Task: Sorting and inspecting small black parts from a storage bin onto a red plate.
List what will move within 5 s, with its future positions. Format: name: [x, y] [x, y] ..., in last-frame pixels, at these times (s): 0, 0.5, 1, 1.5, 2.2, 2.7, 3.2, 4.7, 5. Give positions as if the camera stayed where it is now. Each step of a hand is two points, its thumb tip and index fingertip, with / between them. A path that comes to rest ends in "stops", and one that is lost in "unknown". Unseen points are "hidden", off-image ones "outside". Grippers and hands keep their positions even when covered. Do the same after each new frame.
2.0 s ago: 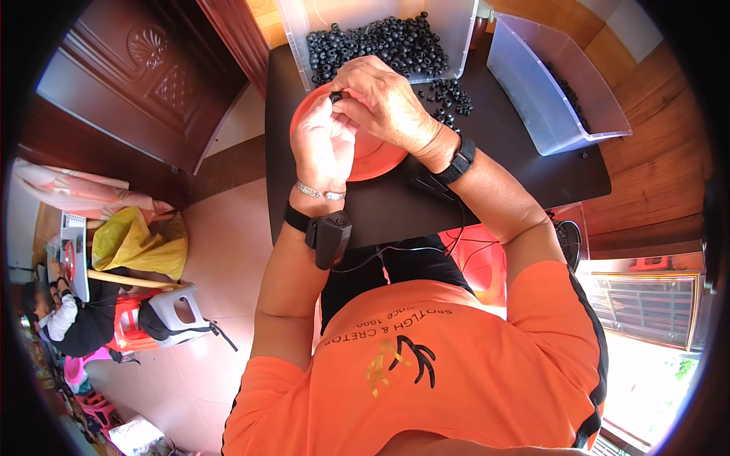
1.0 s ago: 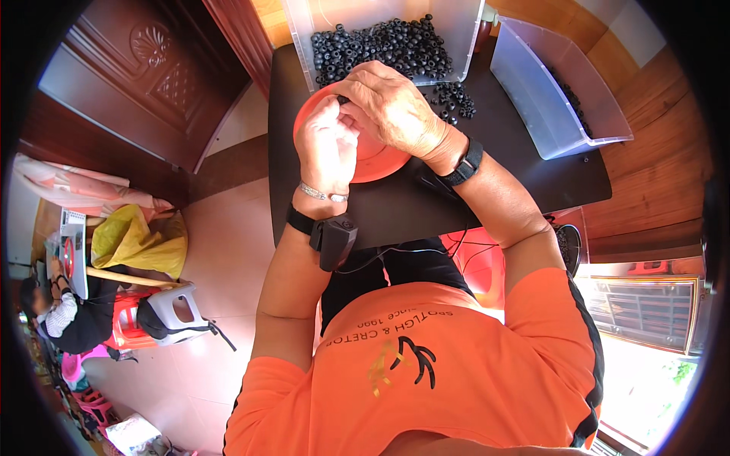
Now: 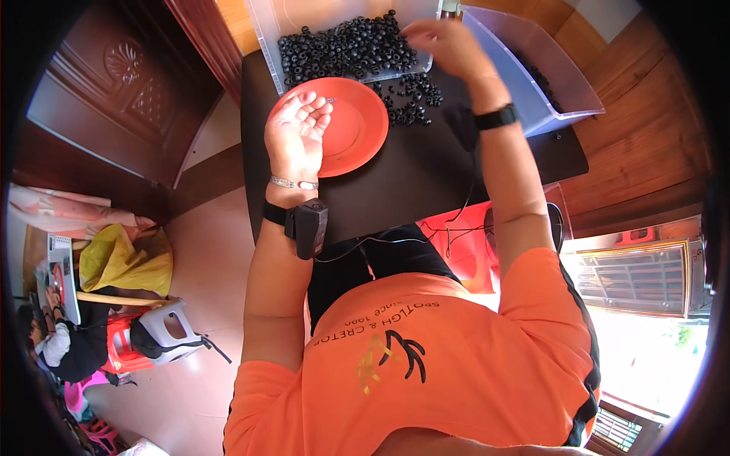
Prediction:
small black plastic ring part: hidden [358, 73] [328, 99] [328, 98] [282, 92] [274, 98] [279, 97] [328, 91] [329, 93]
left hand: [295, 96]/[310, 96] [303, 97]/[318, 98] [314, 99]/[332, 102] [316, 98]/[329, 96] [273, 93]/[287, 91] [265, 98]/[278, 95] [271, 98]/[284, 95] [317, 92]/[331, 90] [318, 93]/[332, 90]
right hand: [418, 42]/[413, 31] [362, 80]/[356, 72] [336, 105]/[328, 94] [335, 105]/[327, 95] [347, 102]/[341, 96] [327, 113]/[310, 111] [354, 110]/[346, 107] [332, 82]/[327, 83] [336, 89]/[328, 85]

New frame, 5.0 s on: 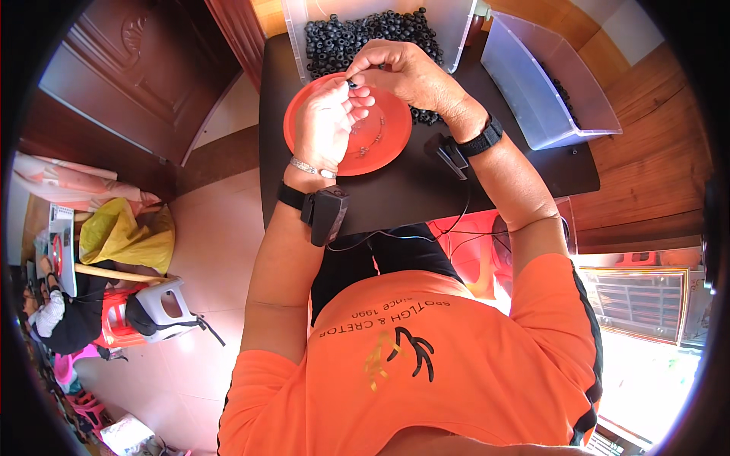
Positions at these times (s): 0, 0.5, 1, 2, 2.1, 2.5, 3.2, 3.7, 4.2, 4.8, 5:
small black plastic insert: hidden hidden hidden hidden hidden [410, 67] [358, 78] [359, 78] [362, 80] [362, 81] [366, 74]
right hand: [360, 80]/[352, 76] [357, 82]/[350, 71] [425, 115]/[419, 107] [431, 116]/[428, 114] [431, 114]/[428, 112] [416, 68]/[405, 64] [368, 76]/[356, 72] [370, 80]/[357, 73] [369, 88]/[359, 77] [368, 89]/[360, 77] [371, 80]/[360, 72]

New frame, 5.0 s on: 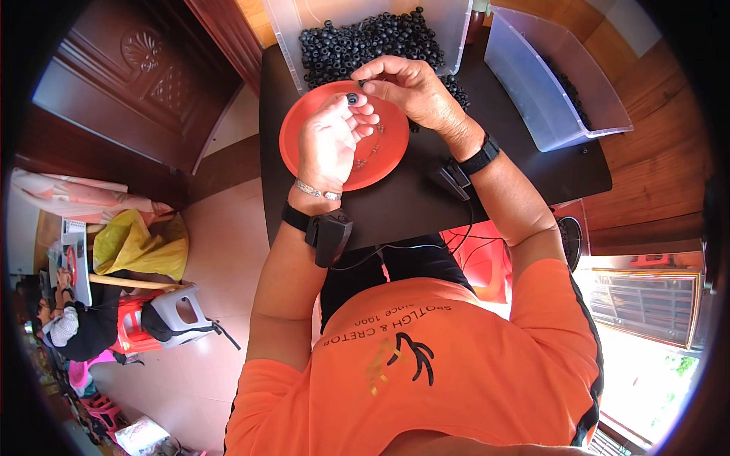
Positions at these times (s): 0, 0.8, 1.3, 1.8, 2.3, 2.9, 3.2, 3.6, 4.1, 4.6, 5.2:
right hand: [367, 89]/[356, 82] [368, 85]/[358, 84] [368, 91]/[358, 89] [367, 92]/[357, 89] [364, 95]/[355, 88] [356, 113]/[353, 89] [356, 110]/[353, 88] [361, 103]/[360, 86] [517, 15]/outside [433, 67]/[426, 64] [450, 100]/[445, 91]

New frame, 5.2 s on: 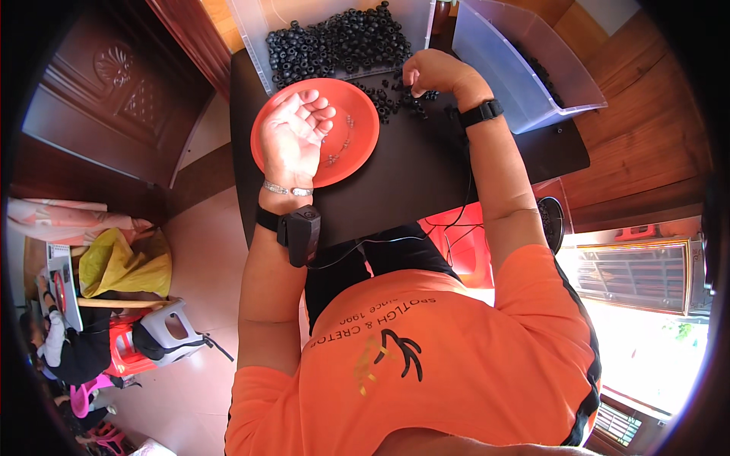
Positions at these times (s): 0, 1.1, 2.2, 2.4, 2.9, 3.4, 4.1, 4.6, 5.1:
small black plastic ring part: hidden [321, 95] [322, 99] [323, 98] [326, 96] [310, 91] [303, 86] [319, 86] [312, 89]
left hand: [292, 95]/[311, 95] [305, 96]/[322, 93] [307, 97]/[325, 93] [309, 97]/[326, 93] [315, 98]/[326, 93] [301, 93]/[314, 91] [292, 88]/[304, 85] [305, 89]/[322, 83] [303, 93]/[315, 85]
right hand: [419, 91]/[413, 83] [331, 107]/[319, 87] [331, 104]/[319, 88] [332, 106]/[318, 92] [332, 103]/[318, 94] [332, 95]/[323, 85] [346, 116]/[337, 109] [325, 65]/[317, 67] [319, 86]/[314, 84]

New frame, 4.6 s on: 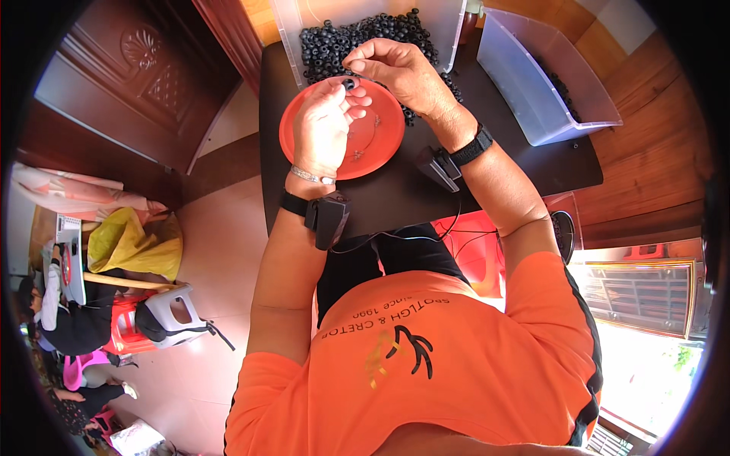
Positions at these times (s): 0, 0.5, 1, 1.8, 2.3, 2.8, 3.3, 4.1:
small black plastic ring part: [348, 84] [341, 87] [359, 78] [362, 73] [363, 74] hidden hidden [341, 82]
left hand: [334, 86]/[351, 81] [332, 90]/[344, 83] [345, 83]/[355, 83] [354, 79]/[372, 81] [356, 80]/[373, 82] unknown
right hand: [355, 64]/[348, 66] [349, 84]/[344, 82] [367, 81]/[359, 72] [368, 77]/[361, 67] [369, 79]/[365, 69] [370, 78]/[362, 69] [380, 61]/[373, 57] [426, 103]/[424, 97]

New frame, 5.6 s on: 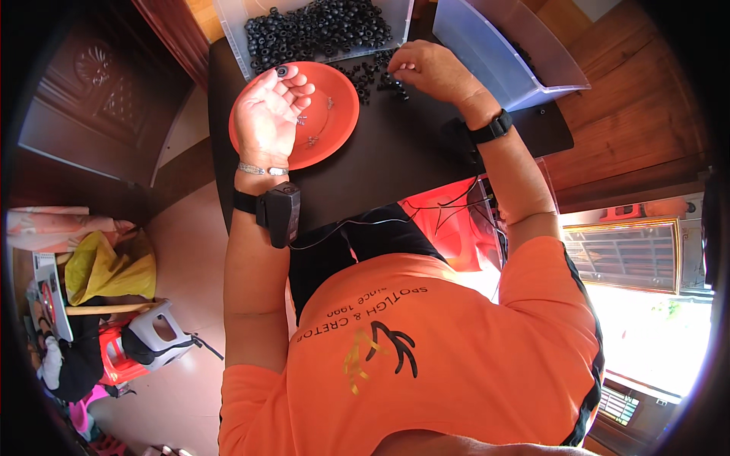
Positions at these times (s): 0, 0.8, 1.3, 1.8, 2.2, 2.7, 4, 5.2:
small black plastic insert: hidden [346, 55] [306, 61] [306, 69] [305, 59] [300, 60] [295, 63] [297, 69]
right hand: [400, 75]/[396, 69] [351, 59]/[343, 51] [316, 62]/[305, 56] [312, 72]/[302, 67] [308, 67]/[300, 62] [307, 64]/[298, 59] [301, 81]/[294, 62] [300, 82]/[296, 60]

